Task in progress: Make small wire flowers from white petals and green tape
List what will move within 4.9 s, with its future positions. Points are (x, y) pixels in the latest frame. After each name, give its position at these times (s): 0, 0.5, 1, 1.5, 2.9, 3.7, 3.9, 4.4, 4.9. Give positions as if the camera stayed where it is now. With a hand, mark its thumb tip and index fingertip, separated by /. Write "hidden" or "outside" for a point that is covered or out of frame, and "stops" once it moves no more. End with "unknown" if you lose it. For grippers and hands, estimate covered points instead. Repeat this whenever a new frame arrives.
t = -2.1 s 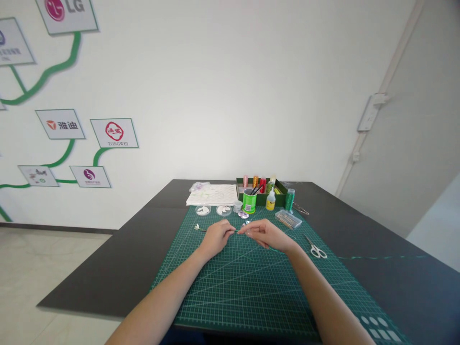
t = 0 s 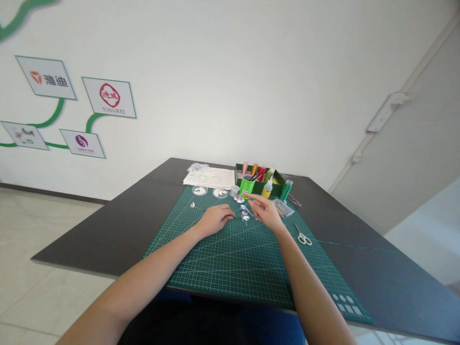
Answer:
wire flower with white petals and green stem: (242, 218) (244, 221) (245, 215) (240, 205) (237, 200) (231, 197) (230, 196) (229, 198) (234, 210)
left hand: (232, 217)/(236, 218) (236, 219)/(239, 222) (237, 216)/(237, 217) (233, 209)/(232, 208) (229, 205)/(230, 203) (224, 202)/(225, 199) (222, 201)/(224, 199) (220, 202)/(224, 201) (227, 211)/(232, 211)
right hand: (248, 201)/(242, 195) (250, 200)/(245, 194) (246, 206)/(241, 202) (243, 213)/(235, 211) (243, 214)/(236, 212) (241, 221)/(232, 222) (239, 223)/(231, 224) (238, 232)/(229, 233) (244, 219)/(235, 217)

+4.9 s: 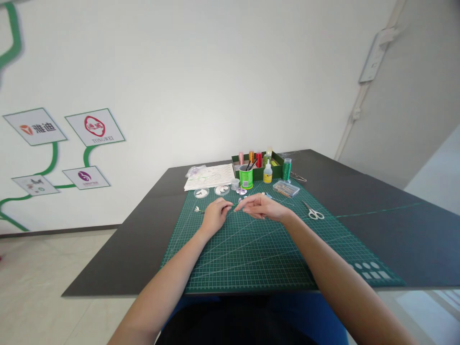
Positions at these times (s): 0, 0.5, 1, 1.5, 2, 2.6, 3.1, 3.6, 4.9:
wire flower with white petals and green stem: (236, 204) (237, 207) (239, 208) (243, 209) (242, 210) (241, 208) (243, 208) (247, 212) (249, 212)
left hand: (230, 207)/(235, 206) (231, 208)/(237, 208) (232, 210)/(237, 209) (233, 211)/(238, 211) (234, 211)/(239, 211) (232, 210)/(238, 210) (234, 211)/(241, 210) (237, 213)/(243, 213) (241, 213)/(245, 214)
right hand: (245, 211)/(236, 212) (248, 210)/(240, 211) (249, 210)/(241, 211) (250, 203)/(240, 202) (248, 202)/(239, 201) (248, 201)/(240, 201) (252, 202)/(244, 204) (254, 199)/(244, 197) (252, 191)/(243, 188)

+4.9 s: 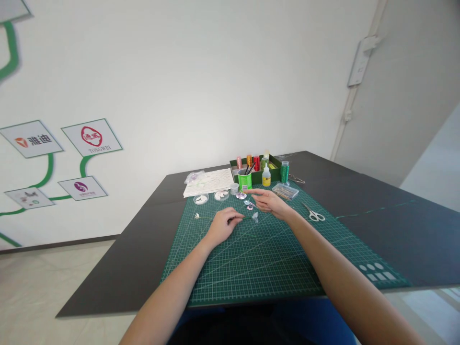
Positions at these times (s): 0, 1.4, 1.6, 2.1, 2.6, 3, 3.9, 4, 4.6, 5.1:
wire flower with white petals and green stem: (250, 218) (237, 199) (237, 200) (232, 197) (232, 195) (232, 196) (230, 199) (230, 197) (232, 202) (236, 212)
left hand: (242, 218)/(246, 219) (230, 207)/(230, 204) (229, 207)/(230, 203) (228, 205)/(228, 203) (228, 206)/(229, 203) (229, 206)/(230, 203) (228, 205)/(228, 203) (228, 205)/(229, 203) (227, 208)/(229, 207) (231, 214)/(233, 215)
right hand: (252, 196)/(243, 193) (247, 215)/(240, 215) (247, 215)/(240, 217) (247, 215)/(239, 215) (261, 198)/(259, 192) (250, 198)/(248, 198) (235, 210)/(230, 210) (236, 210)/(232, 211) (236, 219)/(231, 220) (239, 217)/(233, 220)

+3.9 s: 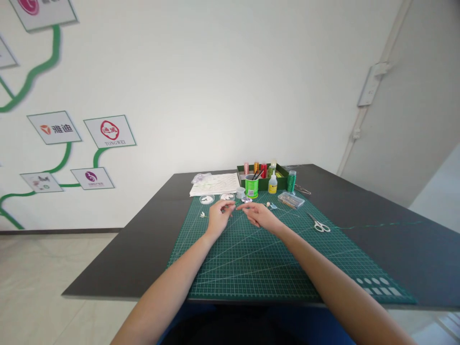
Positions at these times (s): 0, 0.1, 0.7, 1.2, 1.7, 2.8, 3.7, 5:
wire flower with white petals and green stem: (238, 199) (238, 198) (239, 202) (242, 213) (254, 221) (255, 217) (242, 200) (234, 196)
left hand: (236, 205)/(236, 203) (235, 205)/(236, 203) (234, 208)/(236, 207) (237, 214)/(239, 215) (245, 221)/(247, 221) (248, 219)/(248, 219) (238, 206)/(236, 205) (230, 202)/(230, 199)
right hand: (242, 210)/(237, 210) (243, 210)/(238, 211) (243, 218)/(237, 220) (247, 216)/(240, 219) (255, 204)/(246, 202) (253, 209)/(247, 206) (250, 217)/(242, 215) (251, 219)/(244, 221)

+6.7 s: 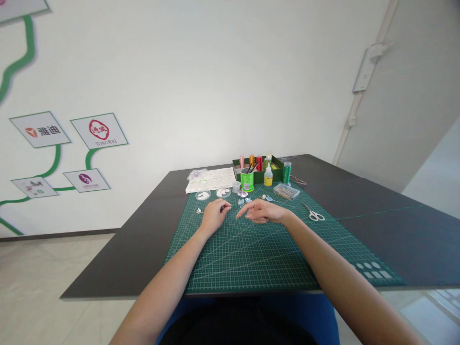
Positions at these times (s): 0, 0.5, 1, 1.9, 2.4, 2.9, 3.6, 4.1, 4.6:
wire flower with white petals and green stem: (236, 204) (242, 211) (245, 215) (249, 219) (251, 214) (247, 206) (244, 202) (240, 197) (234, 192)
left hand: (230, 208)/(232, 209) (233, 212)/(236, 213) (236, 215)/(240, 217) (242, 218)/(243, 220) (243, 216)/(243, 216) (240, 212)/(239, 211) (237, 207)/(235, 205) (234, 204)/(235, 201) (230, 201)/(230, 198)
right hand: (248, 218)/(238, 218) (249, 212)/(239, 211) (250, 205)/(239, 202) unknown

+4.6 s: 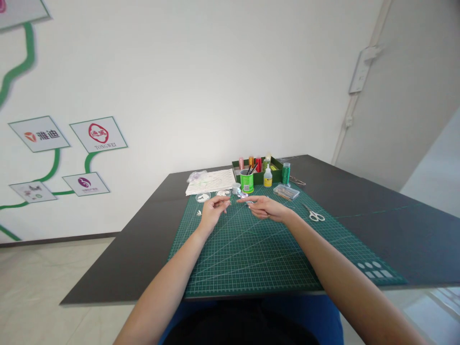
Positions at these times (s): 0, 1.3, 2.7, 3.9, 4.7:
wire flower with white petals and green stem: (234, 194) (227, 191) (236, 198) (248, 212) (252, 215)
left hand: (230, 202)/(230, 199) (225, 198)/(223, 195) (232, 204)/(231, 202) (238, 214)/(242, 214) (242, 215)/(246, 217)
right hand: (249, 205)/(238, 202) (257, 193)/(254, 185) (240, 208)/(232, 204) (252, 198)/(243, 196) (249, 199)/(242, 198)

